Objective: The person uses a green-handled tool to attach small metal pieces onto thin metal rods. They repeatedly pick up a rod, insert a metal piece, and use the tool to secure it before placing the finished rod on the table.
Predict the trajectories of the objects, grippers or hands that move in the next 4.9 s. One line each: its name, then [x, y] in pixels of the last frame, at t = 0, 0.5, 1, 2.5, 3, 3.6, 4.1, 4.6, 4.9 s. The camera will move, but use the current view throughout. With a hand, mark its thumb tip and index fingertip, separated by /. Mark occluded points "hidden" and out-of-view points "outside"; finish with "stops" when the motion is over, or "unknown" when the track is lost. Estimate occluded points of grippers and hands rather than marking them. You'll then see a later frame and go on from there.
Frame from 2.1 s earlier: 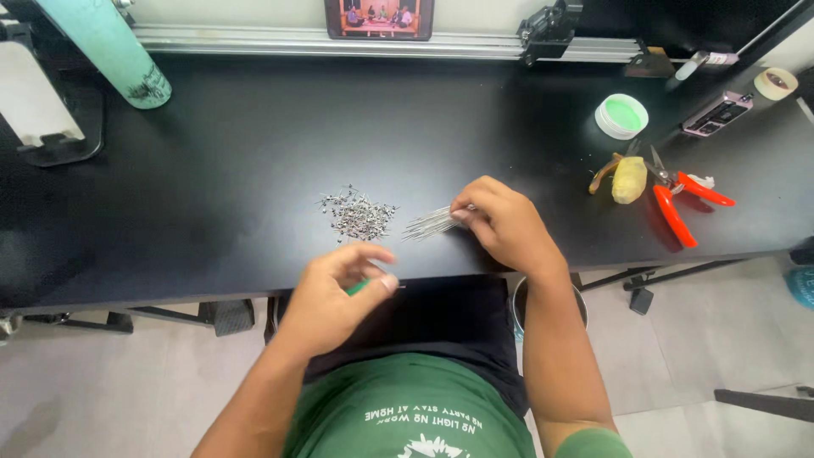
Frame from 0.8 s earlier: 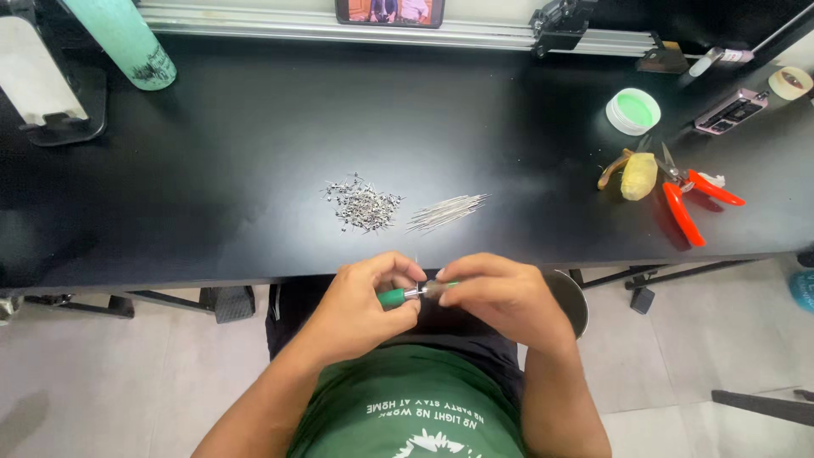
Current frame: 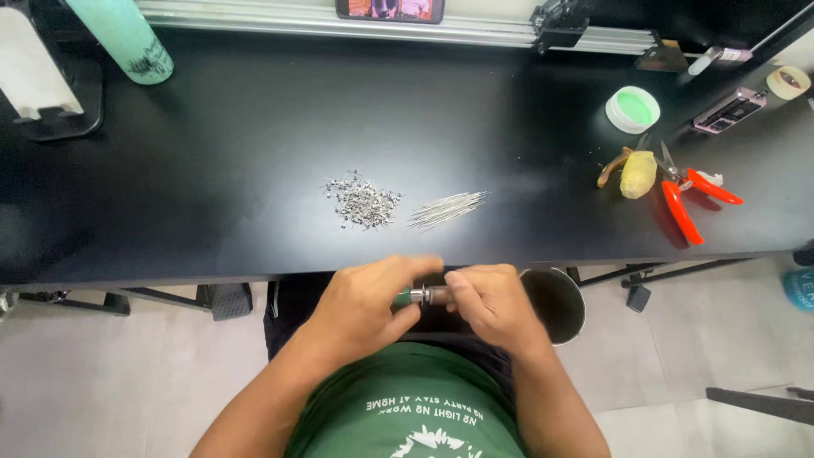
green-handled tool with round metal socket: [443, 295] [441, 291] [442, 288] [455, 256] [449, 281] [442, 293] stops
thin metal rod: hidden hidden hidden [429, 282] [411, 273] [421, 292] [420, 301] [419, 300] [421, 294]
left hand: [413, 297]/[436, 268] [407, 299]/[421, 288] [407, 312]/[422, 245] [415, 309]/[432, 290] [413, 300]/[414, 274] [411, 304]/[428, 279] [409, 296]/[419, 288] [401, 301]/[413, 298] [404, 301]/[427, 254]
right hand: [451, 275]/[448, 308] [445, 271]/[447, 295] [448, 294]/[437, 282] [450, 265]/[441, 253] [449, 287]/[447, 279] [448, 264]/[459, 310] [444, 276]/[433, 283] [439, 311]/[428, 294] [437, 284]/[430, 302]

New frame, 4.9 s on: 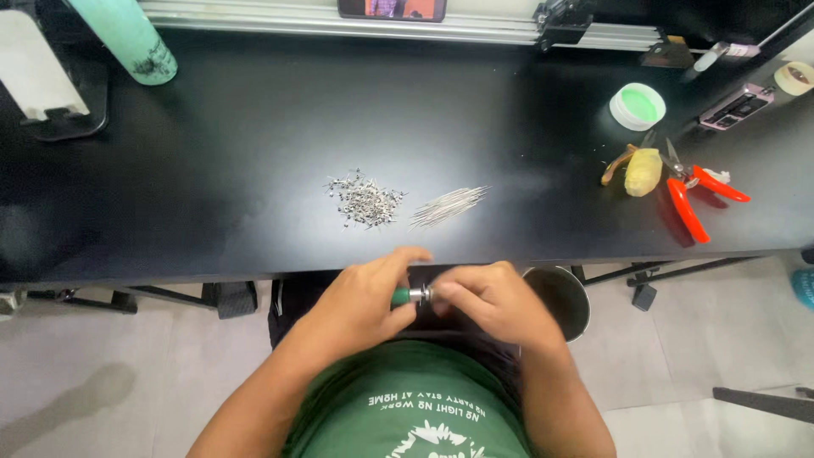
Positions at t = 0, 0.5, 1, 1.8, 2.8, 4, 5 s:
green-handled tool with thin metal pin: [406, 296] [340, 224] [409, 291] [401, 288] [412, 299] [402, 298] [414, 286]
green-handled tool with round metal socket: [438, 294] hidden hidden [467, 273] [444, 297] [440, 293] hidden
thin metal rod: hidden hidden hidden [417, 259] [423, 306] [421, 293] hidden
left hand: [407, 301]/[429, 254] [365, 221]/[350, 187] [414, 297]/[430, 277] [419, 294]/[420, 275] [410, 302]/[417, 298] [407, 313]/[423, 249] [421, 287]/[429, 271]
right hand: [439, 284]/[432, 302] [473, 218]/[467, 204] [463, 222]/[466, 231] [464, 284]/[454, 265] [444, 303]/[438, 295] [441, 294]/[432, 285] [471, 194]/[469, 197]

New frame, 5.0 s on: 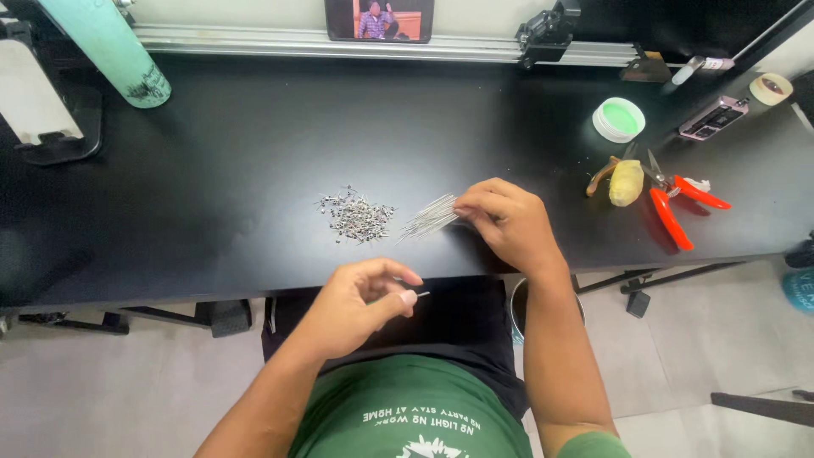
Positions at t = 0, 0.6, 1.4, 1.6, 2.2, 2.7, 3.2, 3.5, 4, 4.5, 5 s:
green-handled tool with thin metal pin: [404, 298] [407, 311] [392, 304] [394, 312] [399, 310] [402, 310] [402, 312] [389, 288] [311, 236] [393, 301] [404, 321]
green-handled tool with round metal socket: hidden hidden [446, 292] [430, 306] [433, 307] [435, 308] [431, 310] [482, 246] [482, 256] [482, 268] [482, 279]
thin metal rod: hidden [438, 294] [407, 286] [413, 298] [415, 325] [420, 310] [419, 310] [409, 283] hidden hidden hidden
left hand: [411, 299]/[419, 282] [415, 316]/[430, 300] [410, 312]/[409, 287] [408, 323]/[415, 299] [403, 315]/[422, 291] [406, 314]/[431, 280] [406, 314]/[428, 265] [398, 302]/[407, 229] [341, 229]/[320, 199] [411, 302]/[417, 282] [422, 329]/[440, 308]
right hand: [459, 206]/[457, 209] [448, 270]/[449, 279] [442, 300]/[440, 287] [441, 311]/[438, 323] [436, 311]/[430, 301] [440, 289]/[444, 320] [433, 291]/[442, 332] [469, 265]/[460, 234] [450, 221]/[451, 217] [467, 220]/[462, 221] [446, 284]/[445, 290]

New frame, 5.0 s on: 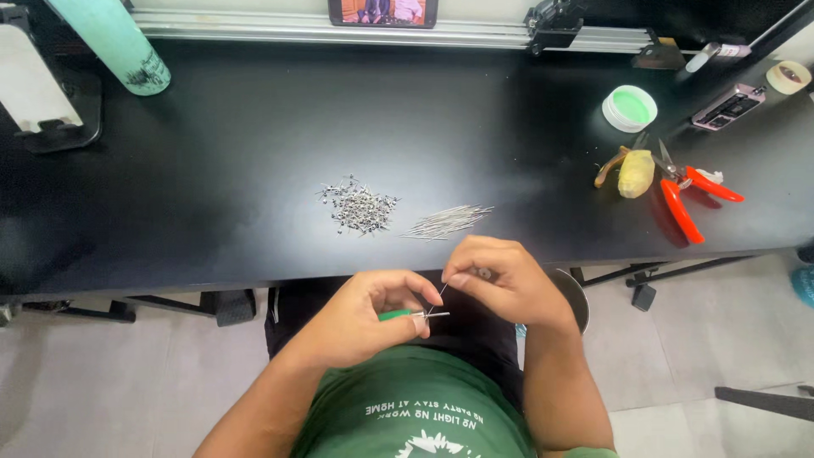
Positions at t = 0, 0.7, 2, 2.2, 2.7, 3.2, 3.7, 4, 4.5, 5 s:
green-handled tool with thin metal pin: [404, 314] [396, 305] [403, 303] [402, 304] [370, 263] [346, 269] [411, 313] [407, 312] [397, 294] [408, 299]
green-handled tool with round metal socket: [485, 272] [434, 299] [435, 297] [432, 301] [493, 243] [489, 260] [485, 279] [480, 284] [454, 283] [444, 297]
thin metal rod: [438, 299] [418, 280] [416, 305] [420, 301] hidden hidden hidden hidden hidden hidden
thin metal rod: hidden hidden hidden hidden hidden hidden [435, 303] [430, 313] [415, 278] [425, 289]
left hand: [422, 323]/[441, 301] [411, 312]/[421, 289] [402, 309]/[412, 303] [405, 312]/[426, 277] [385, 269]/[383, 215] [377, 264]/[374, 233] [421, 316]/[437, 296] [425, 317]/[437, 305] [415, 303]/[416, 282] [426, 317]/[417, 277]
right hand: [447, 276]/[446, 283] [448, 301]/[441, 313] [438, 294]/[430, 291] [438, 292]/[435, 304] [480, 256]/[470, 226] [442, 220]/[450, 223] [436, 293]/[445, 293] [430, 299]/[449, 300] [451, 292]/[450, 282] [453, 271]/[460, 314]

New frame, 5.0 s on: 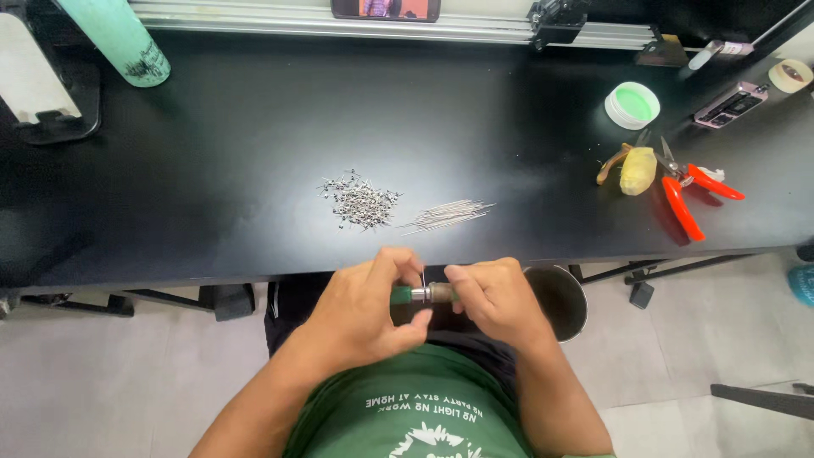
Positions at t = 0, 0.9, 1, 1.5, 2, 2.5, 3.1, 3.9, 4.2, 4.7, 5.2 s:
green-handled tool with thin metal pin: [407, 294] [410, 296] [408, 297] [398, 295] [331, 232] [413, 305] [400, 289] [410, 295] [413, 293] [410, 295] [401, 291]
green-handled tool with round metal socket: [443, 293] [441, 295] [441, 293] [446, 286] hidden hidden [459, 278] [440, 291] [440, 292] [440, 291] [451, 282]
thin metal rod: [424, 284] [425, 296] [421, 301] [416, 291] hidden hidden hidden hidden hidden hidden hidden
thin metal rod: hidden hidden hidden hidden hidden [441, 290] [415, 273] [419, 305] [426, 293] [421, 298] [418, 287]
left hand: [425, 312]/[416, 272] [409, 303]/[428, 286] [405, 301]/[414, 298] [406, 312]/[421, 247] [363, 225]/[350, 195] [420, 310]/[440, 287] [415, 301]/[418, 272] [406, 297]/[418, 293] [408, 294]/[430, 278] [408, 297]/[415, 292] [409, 312]/[421, 242]
right hand: [452, 266]/[459, 310] [447, 275]/[457, 315] [446, 284]/[436, 279] [453, 289]/[439, 280] [460, 219]/[462, 214] [452, 270]/[453, 271] [460, 288]/[452, 270] [442, 294]/[436, 280] [446, 271]/[456, 309] [445, 292]/[436, 284] [457, 287]/[444, 270]

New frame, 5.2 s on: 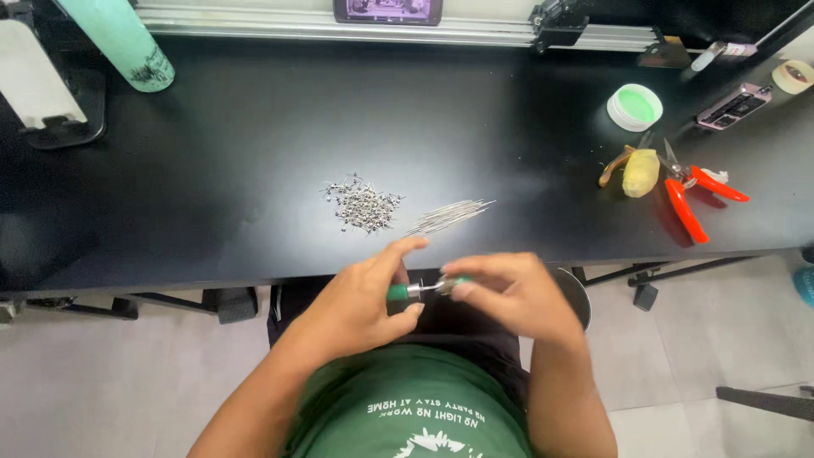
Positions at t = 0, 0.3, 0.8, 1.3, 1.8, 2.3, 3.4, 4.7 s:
green-handled tool with thin metal pin: [403, 293] [342, 231] [397, 287] [413, 306] [404, 293] [418, 302] [405, 304] [389, 284]
green-handled tool with round metal socket: [454, 284] hidden hidden hidden [459, 286] [449, 300] [442, 301] hidden
thin metal rod: hidden hidden hidden [437, 300] [420, 278] [432, 289] [422, 307] hidden
left hand: [412, 314]/[423, 244] [368, 228]/[353, 193] [412, 291]/[423, 267] [429, 313]/[447, 294] [421, 302]/[423, 277] [428, 317]/[430, 276] [407, 307]/[422, 303] [413, 285]/[420, 261]
right hand: [459, 288]/[447, 272] [490, 222]/[482, 205] [466, 212]/[471, 218] [448, 278]/[450, 284] [457, 293]/[451, 283] [459, 274]/[465, 317] [442, 309]/[432, 297] [469, 205]/[467, 208]

